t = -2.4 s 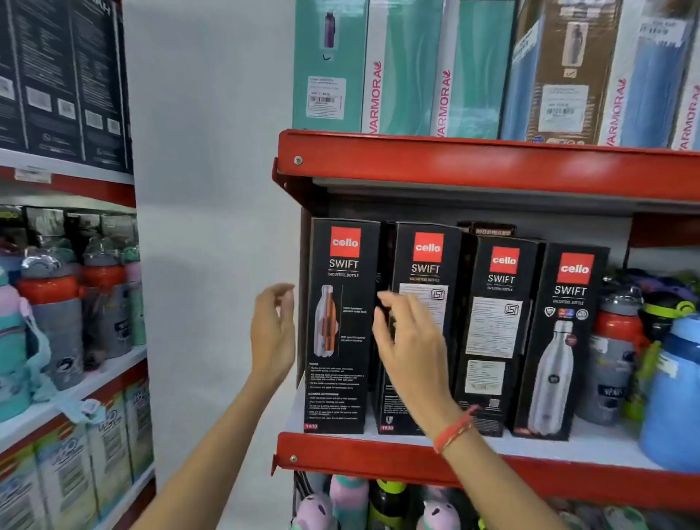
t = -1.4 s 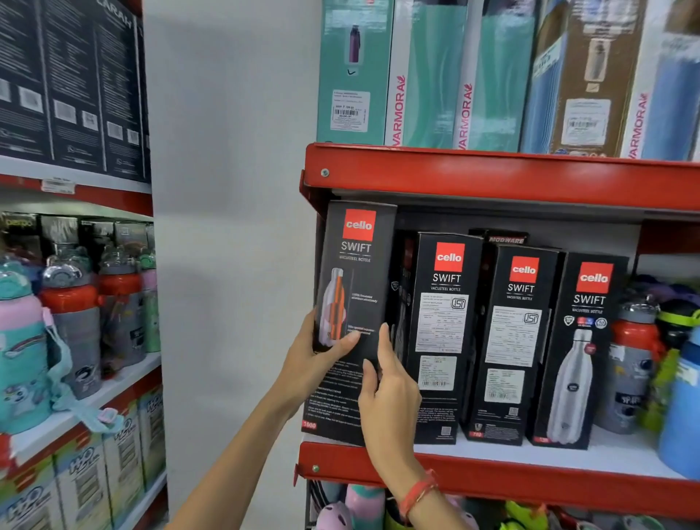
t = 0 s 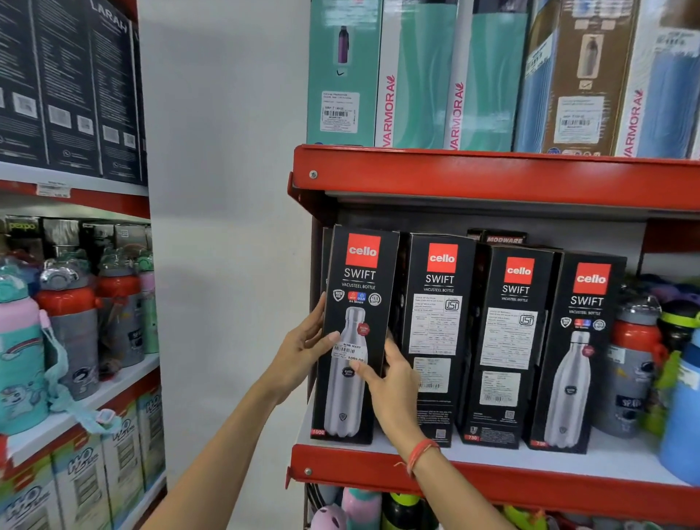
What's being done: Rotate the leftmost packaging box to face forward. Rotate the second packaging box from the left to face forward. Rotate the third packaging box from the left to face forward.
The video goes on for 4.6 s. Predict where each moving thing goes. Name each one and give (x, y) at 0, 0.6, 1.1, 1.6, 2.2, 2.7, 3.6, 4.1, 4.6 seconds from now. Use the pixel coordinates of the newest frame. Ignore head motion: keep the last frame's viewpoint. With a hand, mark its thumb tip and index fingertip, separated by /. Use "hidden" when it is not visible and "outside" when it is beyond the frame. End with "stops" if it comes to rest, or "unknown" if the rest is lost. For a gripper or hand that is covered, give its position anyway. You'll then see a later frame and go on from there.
black Cello Swift bottle box: (506, 345) (506, 345) (506, 345) (506, 345) (506, 345) (506, 345) (509, 343) (540, 332) (523, 325)
left hand: (340, 335)/(328, 293) (317, 341)/(309, 313) (409, 390)/(397, 354) (410, 385)/(412, 368) (448, 382)/(417, 338) (444, 364)/(403, 331) (463, 386)/(463, 369) (537, 389)/(475, 337) (543, 372)/(491, 308)
right hand: (349, 360)/(379, 323) (389, 364)/(400, 342) (423, 367)/(466, 349) (411, 361)/(479, 338) (458, 367)/(466, 315) (442, 343)/(446, 310) (475, 356)/(544, 336) (538, 369)/(584, 318) (542, 344)/(543, 295)

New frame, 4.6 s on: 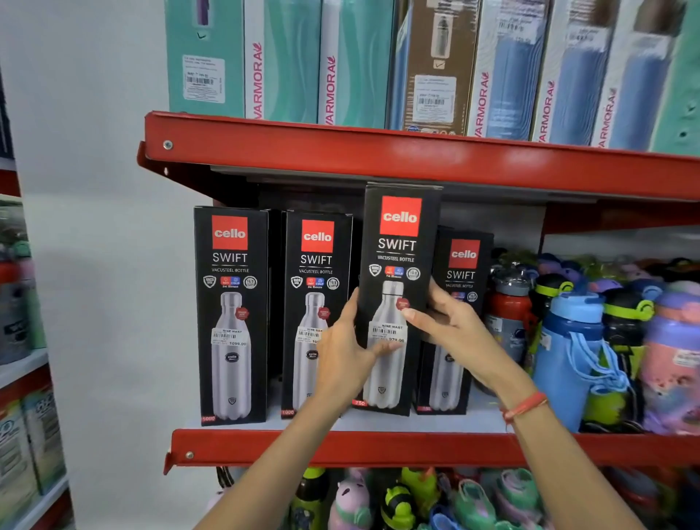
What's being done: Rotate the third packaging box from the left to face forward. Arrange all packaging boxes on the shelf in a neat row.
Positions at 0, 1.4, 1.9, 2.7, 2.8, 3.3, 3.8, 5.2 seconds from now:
black Cello Swift bottle box: (394, 298) (389, 315) (389, 315) (389, 315) (389, 315) (389, 315) (389, 315) (390, 323)
left hand: (406, 341)/(367, 283) (268, 360)/(265, 334) (198, 374)/(197, 340) (199, 408)/(209, 381) (255, 411)/(269, 389) (299, 399)/(277, 352) (285, 422)/(271, 369) (371, 423)/(353, 360)
right hand: (403, 314)/(412, 269) (355, 340)/(362, 310) (241, 391)/(265, 333) (287, 396)/(310, 352) (311, 398)/(336, 356) (313, 408)/(334, 352) (320, 431)/(330, 373) (399, 416)/(420, 355)

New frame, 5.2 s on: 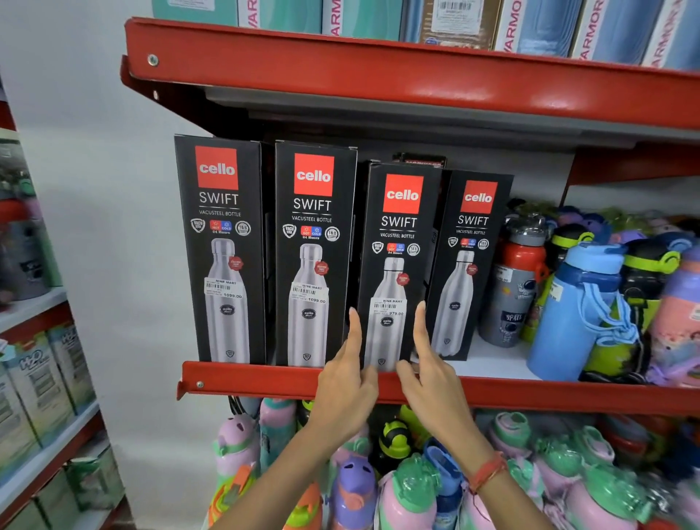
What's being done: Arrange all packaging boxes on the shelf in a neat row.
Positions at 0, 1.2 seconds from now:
left hand: (371, 362)/(355, 302) (457, 357)/(431, 302)
right hand: (399, 357)/(423, 299) (468, 350)/(500, 298)

